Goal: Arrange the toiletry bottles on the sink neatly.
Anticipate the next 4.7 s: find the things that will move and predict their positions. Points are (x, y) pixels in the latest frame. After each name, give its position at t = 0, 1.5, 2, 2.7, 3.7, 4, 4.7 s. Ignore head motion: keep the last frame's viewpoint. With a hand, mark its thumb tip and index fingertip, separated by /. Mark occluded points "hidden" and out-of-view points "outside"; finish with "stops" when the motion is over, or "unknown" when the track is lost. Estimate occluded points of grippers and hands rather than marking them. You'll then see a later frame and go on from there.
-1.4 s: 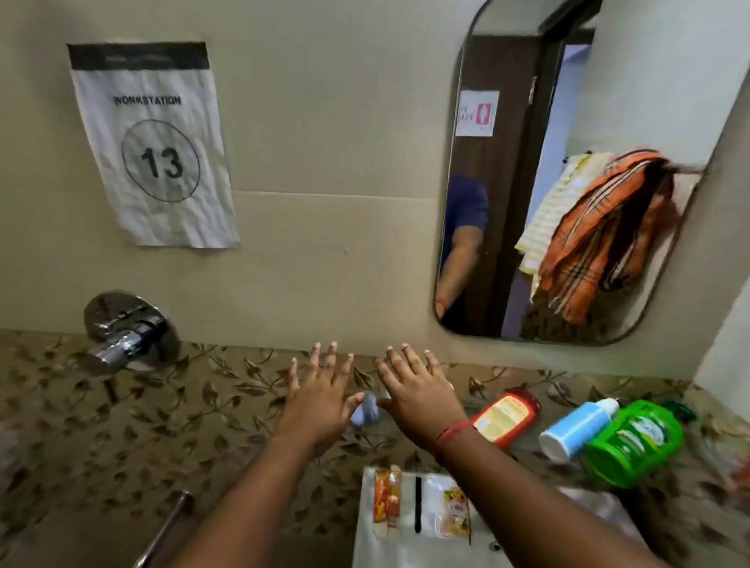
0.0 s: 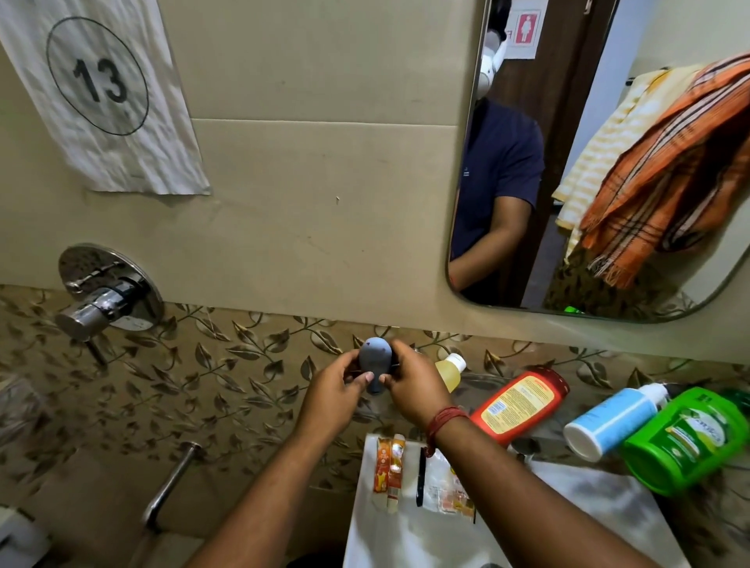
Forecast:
small yellow bottle: (446, 375) (431, 386) (446, 368) stops
red bottle: (516, 408) (516, 408) (516, 408) (516, 408) (530, 397) (530, 365) (532, 357)
left hand: (368, 374)/(362, 348) (424, 398)/(425, 367) (440, 405)/(428, 355) (435, 410)/(436, 379) (496, 440)/(506, 404) (502, 395)/(517, 371) (505, 384)/(510, 356)
right hand: (386, 372)/(376, 349) (449, 391)/(420, 370) (459, 383)/(447, 358) (506, 367)/(496, 339) (514, 439)/(528, 392) (536, 398)/(532, 362) (546, 390)/(542, 361)

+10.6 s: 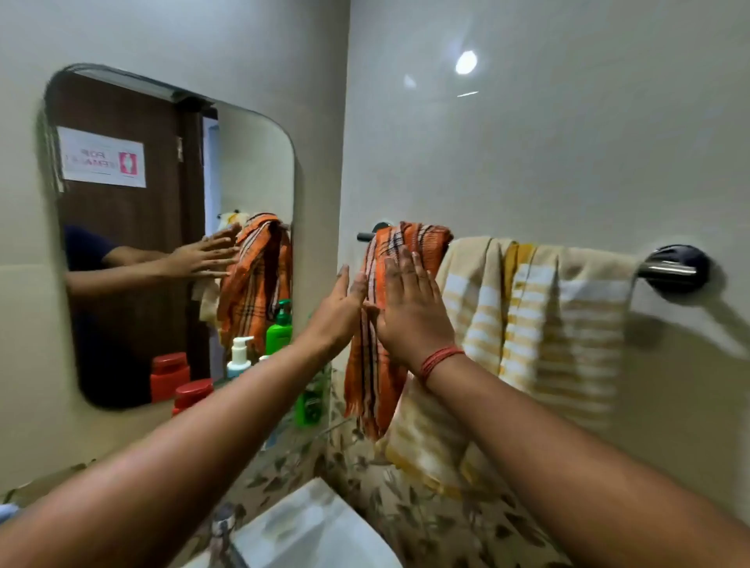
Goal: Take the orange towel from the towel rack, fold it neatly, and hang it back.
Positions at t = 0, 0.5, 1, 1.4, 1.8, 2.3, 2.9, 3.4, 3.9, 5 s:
orange plaid towel: (381, 328) (389, 326) (287, 314) outside outside outside outside outside outside outside
left hand: (364, 271)/(348, 261) (394, 261)/(401, 272) (247, 284)/(265, 257) (67, 332)/(127, 337) (188, 402)/(226, 421) (300, 452)/(313, 466) (332, 558)/(353, 532) (248, 460)/(315, 441) (418, 463)/(354, 364) unknown

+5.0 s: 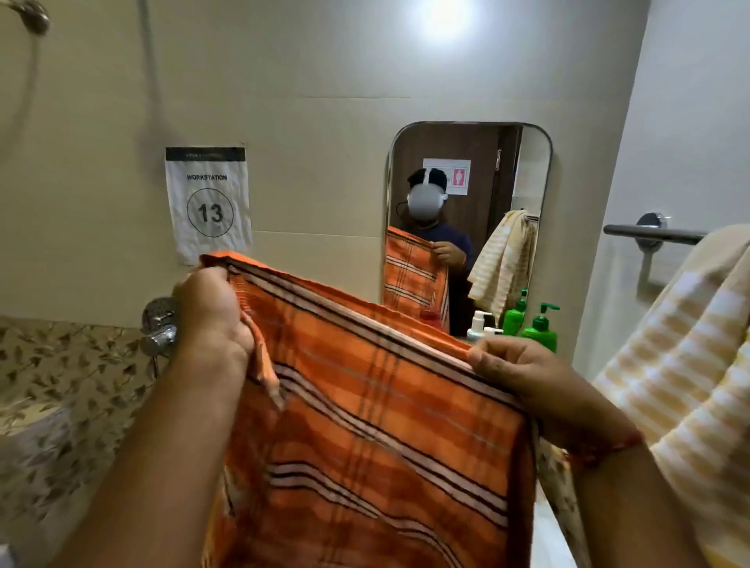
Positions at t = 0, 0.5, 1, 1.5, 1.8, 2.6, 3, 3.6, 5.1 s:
orange plaid towel: (375, 433) (400, 450) (406, 448) (391, 446) (399, 446) (399, 438) (405, 446) (410, 436) (405, 437)
left hand: (229, 271)/(232, 273) (391, 323)/(412, 328) (426, 332)/(428, 343) (388, 304)/(391, 279) (386, 319)/(384, 333) (308, 301)/(309, 306) (402, 331)/(402, 340) (392, 322)/(395, 333) (420, 339)/(417, 341)
right hand: (464, 351)/(464, 375) (395, 309)/(396, 327) (409, 326)/(403, 343) (430, 321)/(436, 344) (415, 345)/(422, 363) (473, 345)/(474, 362) (425, 332)/(429, 349) (430, 353)/(439, 359) (437, 363)/(411, 327)

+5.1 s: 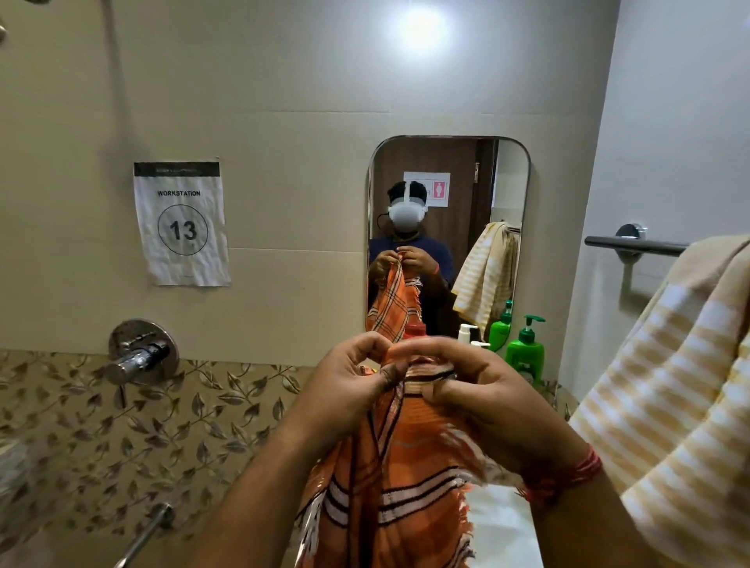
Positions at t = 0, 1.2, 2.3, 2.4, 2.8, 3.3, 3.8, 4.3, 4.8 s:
orange plaid towel: (393, 474) (392, 482) (371, 488) (368, 481) (343, 487) (369, 491) (374, 487) (362, 472) (383, 482)
left hand: (406, 362)/(402, 365) (413, 380)/(411, 376) (383, 332)/(374, 357) (358, 302)/(361, 325) (157, 274)/(190, 295) (378, 342)/(391, 362) (336, 336)/(328, 315) (279, 324)/(278, 327) (327, 332)/(325, 346)
right hand: (425, 390)/(396, 352) (444, 356)/(417, 322) (392, 374)/(380, 380) (386, 391)/(374, 397) (431, 489)/(428, 499) (374, 339)/(372, 359) (413, 379)/(415, 397) (429, 392)/(421, 405) (409, 386)/(419, 410)

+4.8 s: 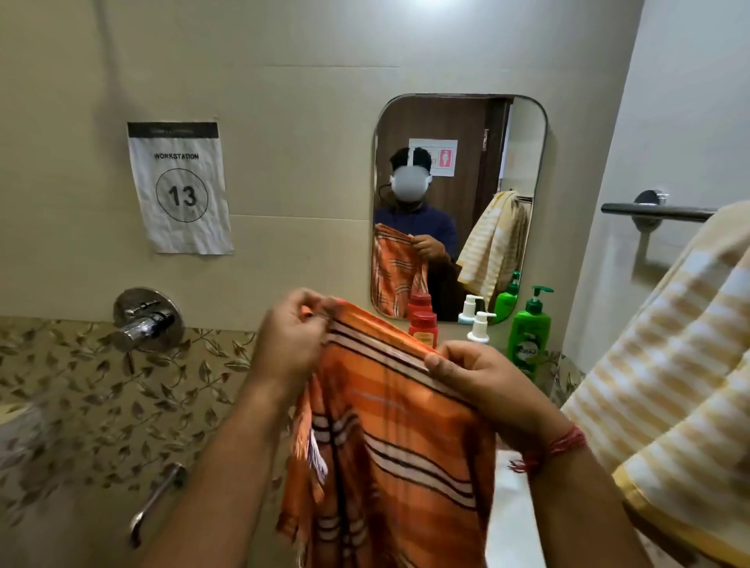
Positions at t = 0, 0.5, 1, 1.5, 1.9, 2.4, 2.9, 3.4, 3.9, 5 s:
orange plaid towel: (393, 445) (399, 466) (374, 459) (352, 477) (381, 476) (389, 483) (388, 471) (387, 470) (389, 470) (384, 484)
left hand: (335, 299)/(333, 313) (394, 337)/(388, 350) (318, 298)/(323, 315) (355, 300)/(373, 315) (401, 341)/(392, 345) (399, 368)/(400, 355) (361, 319)/(379, 330) (377, 367)/(378, 345) (365, 320)/(365, 352) (368, 333)/(397, 337)
right hand: (419, 352)/(429, 376) (420, 349)/(429, 370) (441, 408)/(411, 374) (382, 367)/(369, 351) (389, 346)/(403, 361) (401, 343)/(406, 348) (389, 346)/(390, 364) (391, 352)/(390, 375) (395, 356)/(389, 376) (385, 339)/(389, 340)

